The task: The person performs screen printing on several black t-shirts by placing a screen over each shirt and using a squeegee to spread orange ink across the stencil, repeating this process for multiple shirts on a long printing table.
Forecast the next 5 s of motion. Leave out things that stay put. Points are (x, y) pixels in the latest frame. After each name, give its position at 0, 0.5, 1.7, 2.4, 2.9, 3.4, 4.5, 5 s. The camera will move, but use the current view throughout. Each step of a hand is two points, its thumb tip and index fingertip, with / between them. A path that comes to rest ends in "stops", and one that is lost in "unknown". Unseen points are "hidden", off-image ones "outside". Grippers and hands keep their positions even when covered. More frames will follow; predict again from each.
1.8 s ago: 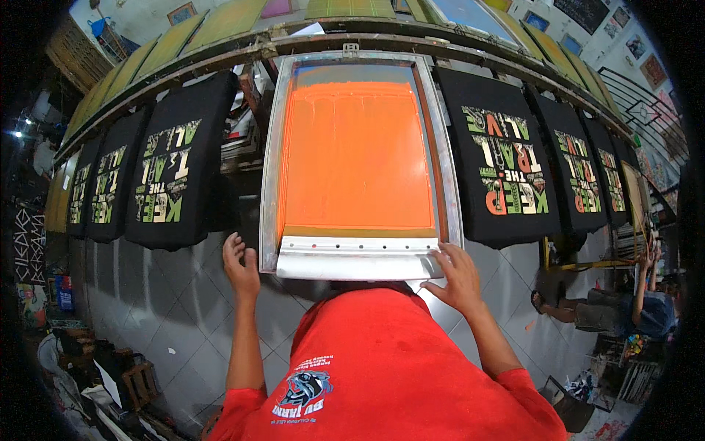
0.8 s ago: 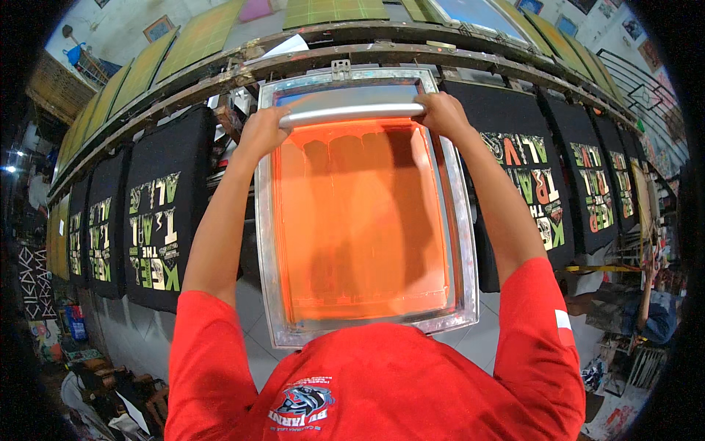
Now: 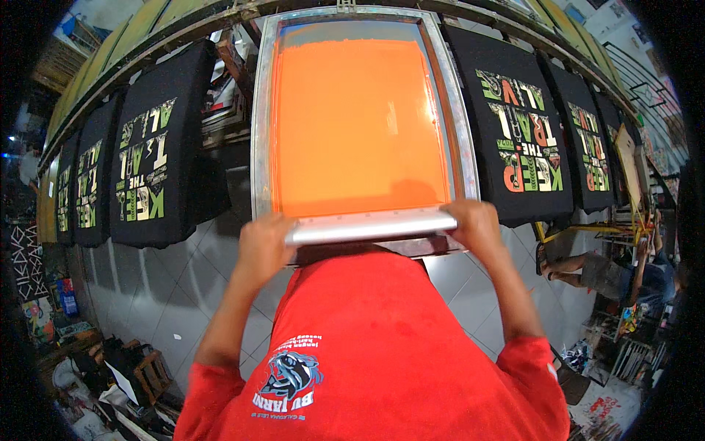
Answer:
squeegee with aluminium handle: (370, 227) (373, 236) (364, 107) (367, 186) (359, 53) (371, 117) (363, 66) (368, 65)
left hand: (289, 242)/(292, 227) (288, 250)/(293, 232) (283, 133)/(281, 122) (293, 216)/(296, 197) (293, 79)/(295, 65) (282, 137)/(281, 124) (292, 96)/(295, 79) (287, 92)/(283, 79)
right hand: (452, 225)/(446, 211) (447, 237)/(444, 224) (451, 128)/(449, 114) (448, 199)/(440, 181) (428, 70)/(421, 58) (455, 132)/(455, 119) (432, 87)/(424, 74) (439, 92)/(444, 78)

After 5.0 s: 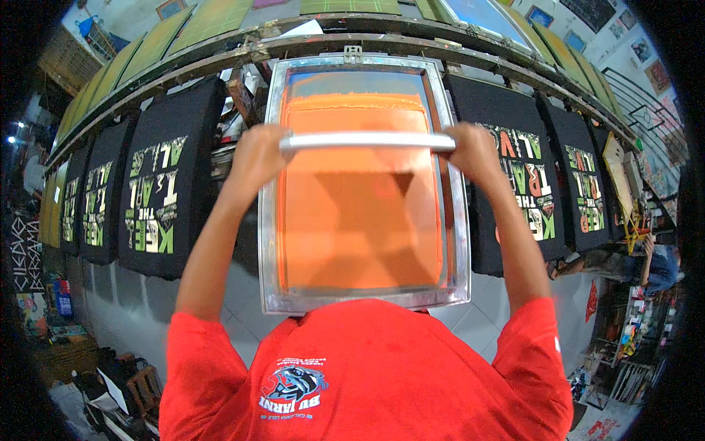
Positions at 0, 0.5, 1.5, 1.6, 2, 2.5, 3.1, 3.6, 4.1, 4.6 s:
aluminium printing screen with orange ink: (358, 179) (358, 179) (348, 189) (329, 194) (199, 226) (153, 229) (166, 196) (178, 188) (184, 187) (187, 188)
squeegee with aluminium handle: (368, 141) (361, 315) (335, 330) (335, 330) (335, 330) (335, 330) (335, 330) (335, 330) (335, 330) (148, 283)
left hand: (292, 153)/(289, 140) (306, 311)/(306, 295) (245, 271)/(251, 281) (227, 281)/(235, 289) (133, 306)/(144, 306) (112, 297)/(123, 301) (111, 257)/(120, 262) (118, 250)/(127, 256) (123, 251)/(131, 257) (124, 263)/(133, 260)
right hand: (436, 154)/(441, 140) (436, 295)/(434, 281) (478, 269)/(471, 278) (466, 280)/(459, 288) (298, 311)/(301, 310) (219, 285)/(228, 290) (218, 279)/(227, 285) (229, 268)/(239, 273) (236, 267)/(245, 273) (189, 302)/(187, 286)

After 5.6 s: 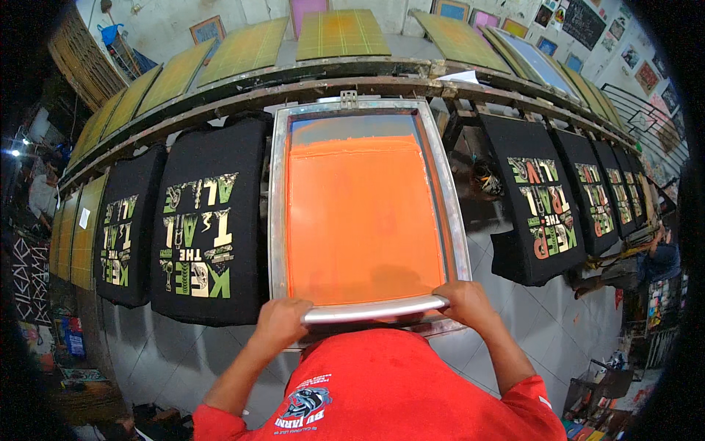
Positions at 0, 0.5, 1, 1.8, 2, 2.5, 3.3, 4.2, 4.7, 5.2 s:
squeegee with aluminium handle: (374, 310) (356, 135) (359, 202) (371, 306) (371, 315) (360, 182) (373, 333) (359, 144) (375, 333) (369, 254)
left hand: (310, 321)/(305, 301) (299, 152)/(300, 139) (299, 215)/(299, 202) (299, 320)/(302, 304) (300, 328)/(306, 312) (295, 192)/(301, 180) (304, 345)/(310, 332) (297, 159)/(295, 147) (310, 349)/(313, 332) (301, 262)/(308, 251)
right hand: (440, 308)/(437, 296) (417, 141)/(416, 132) (424, 199)/(424, 190) (441, 301)/(438, 291) (440, 308)/(437, 296) (420, 179)/(414, 167) (441, 326)/(440, 315) (415, 152)/(418, 137) (446, 326)/(443, 313) (438, 250)/(433, 233)

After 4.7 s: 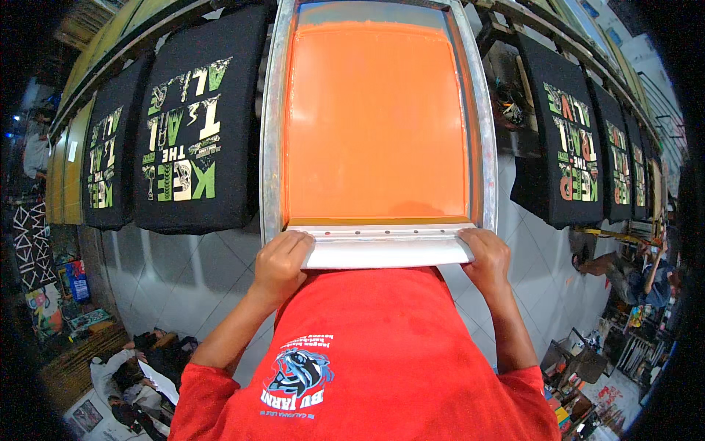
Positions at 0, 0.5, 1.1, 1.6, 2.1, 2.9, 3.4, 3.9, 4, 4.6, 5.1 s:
aluminium printing screen with orange ink: (374, 116) (374, 116) (374, 116) (374, 116) (374, 116) (373, 120) (211, 139) (181, 152) (185, 145) (194, 132) (201, 132)
squeegee with aluminium handle: (381, 245) (382, 144) (377, 13) (388, 218) (383, 239) (244, 224) stops
left hand: (304, 259)/(309, 238) (300, 153)/(310, 139) (310, 23)/(309, 12) (304, 228)/(308, 210) (324, 263)/(310, 230) (257, 215)/(258, 221) (138, 233)/(146, 231) (127, 224)/(135, 226) (131, 221)/(138, 224) (138, 212)/(145, 216) (144, 212)/(149, 215)
right hand: (463, 249)/(463, 232) (462, 158)/(461, 137) (442, 31)/(446, 20) (471, 222)/(469, 205) (442, 257)/(458, 229) (501, 213)/(495, 222) (334, 219)/(337, 220) (264, 223)/(273, 223) (270, 223)/(278, 222) (294, 209)/(301, 212) (299, 210)/(305, 214)

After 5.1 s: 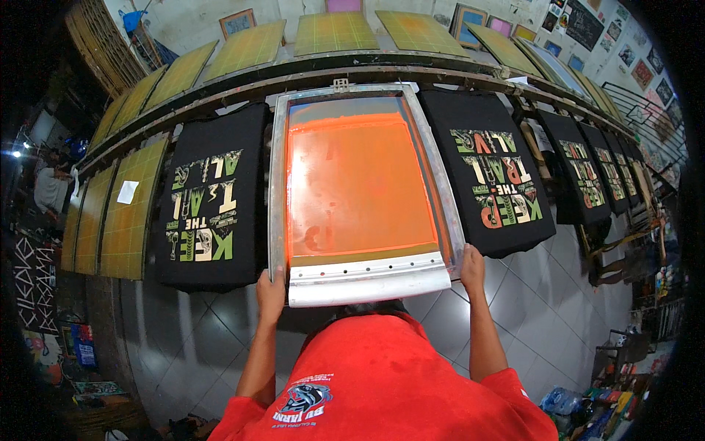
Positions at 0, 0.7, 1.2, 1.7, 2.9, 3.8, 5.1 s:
squeegee with aluminium handle: (369, 279) (363, 280) (363, 276) (361, 266) (352, 161) (368, 277) (371, 281)
left hand: (278, 268)/(275, 274) (266, 270)/(271, 270) (276, 269)/(275, 270) (278, 272)/(269, 268) (294, 171)/(298, 160) (300, 287)/(304, 271) (304, 292)/(309, 277)
right hand: (467, 245)/(461, 252) (423, 301)/(428, 274) (430, 284)/(424, 264) (432, 268)/(426, 250) (406, 159)/(406, 151) (433, 269)/(426, 255) (438, 275)/(432, 261)

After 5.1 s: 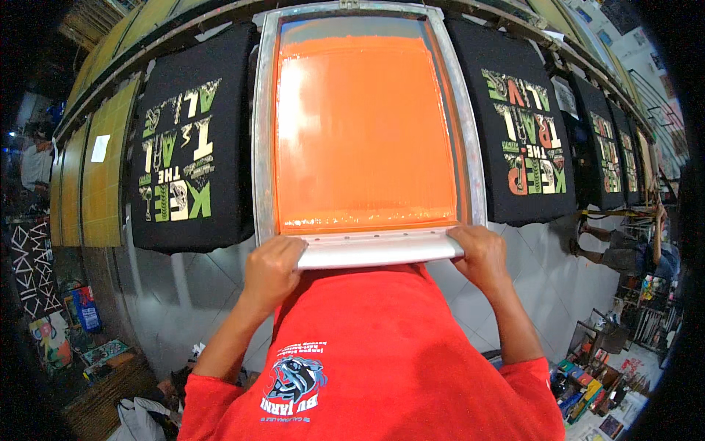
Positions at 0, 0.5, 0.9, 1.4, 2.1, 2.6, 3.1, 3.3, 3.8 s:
squeegee with aluminium handle: (377, 247) (371, 176) (361, 48) (373, 202) (367, 134) (360, 35) (376, 237) (372, 240) (377, 230)
left hand: (296, 260)/(301, 243) (290, 190)/(299, 174) (293, 60)/(296, 49) (284, 219)/(290, 199) (287, 147)/(299, 132) (292, 53)/(291, 41) (310, 253)/(312, 240) (327, 266)/(320, 246) (268, 220)/(259, 222)
right hand: (456, 248)/(452, 231) (445, 180)/(441, 162) (421, 59)/(422, 47) (456, 203)/(452, 181) (439, 135)/(435, 121) (419, 51)/(424, 41) (454, 235)/(450, 219) (437, 251)/(444, 229) (482, 206)/(480, 209)

